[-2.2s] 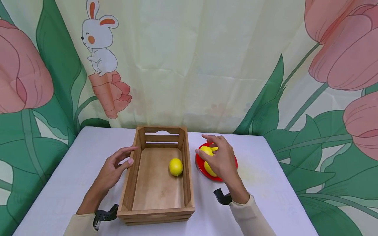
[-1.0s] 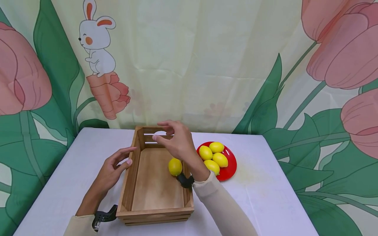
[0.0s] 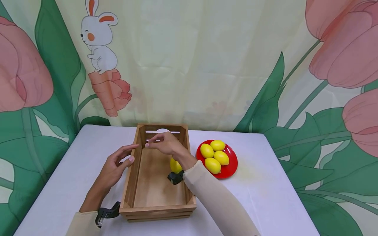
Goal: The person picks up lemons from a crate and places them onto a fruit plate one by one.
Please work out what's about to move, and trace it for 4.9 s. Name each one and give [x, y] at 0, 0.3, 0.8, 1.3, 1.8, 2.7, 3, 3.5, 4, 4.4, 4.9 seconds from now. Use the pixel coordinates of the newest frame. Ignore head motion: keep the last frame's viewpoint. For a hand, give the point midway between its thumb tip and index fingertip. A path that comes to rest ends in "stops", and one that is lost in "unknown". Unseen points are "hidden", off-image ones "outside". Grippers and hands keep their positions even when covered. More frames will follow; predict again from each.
yellow lemon: [176, 165] [176, 165] [165, 168] [167, 178] [173, 171] [161, 178] [159, 180] [155, 180] [155, 181] [150, 184] [144, 185]
right hand: [147, 146] [148, 150] [147, 147] [143, 163] [156, 164] [149, 168] [155, 175] [152, 182] [152, 184] [147, 185] [141, 185]

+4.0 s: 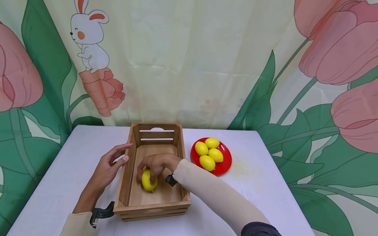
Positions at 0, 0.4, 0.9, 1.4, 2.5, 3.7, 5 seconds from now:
yellow lemon: [149, 180] [144, 183] [137, 184] [134, 182] [135, 158] [181, 142] [216, 145]
right hand: [146, 183] [141, 184] [135, 184] [133, 181] [137, 156] [185, 140] [219, 143]

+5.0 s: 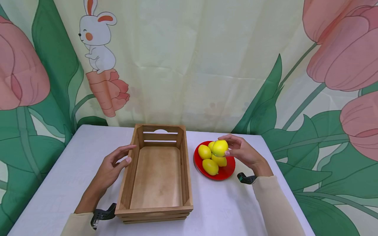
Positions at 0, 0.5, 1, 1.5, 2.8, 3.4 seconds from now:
yellow lemon: [220, 148] [228, 152] [232, 155] [231, 153] [226, 155] [227, 155]
right hand: [224, 147] [232, 151] [234, 153] [231, 153] [228, 153] [228, 146]

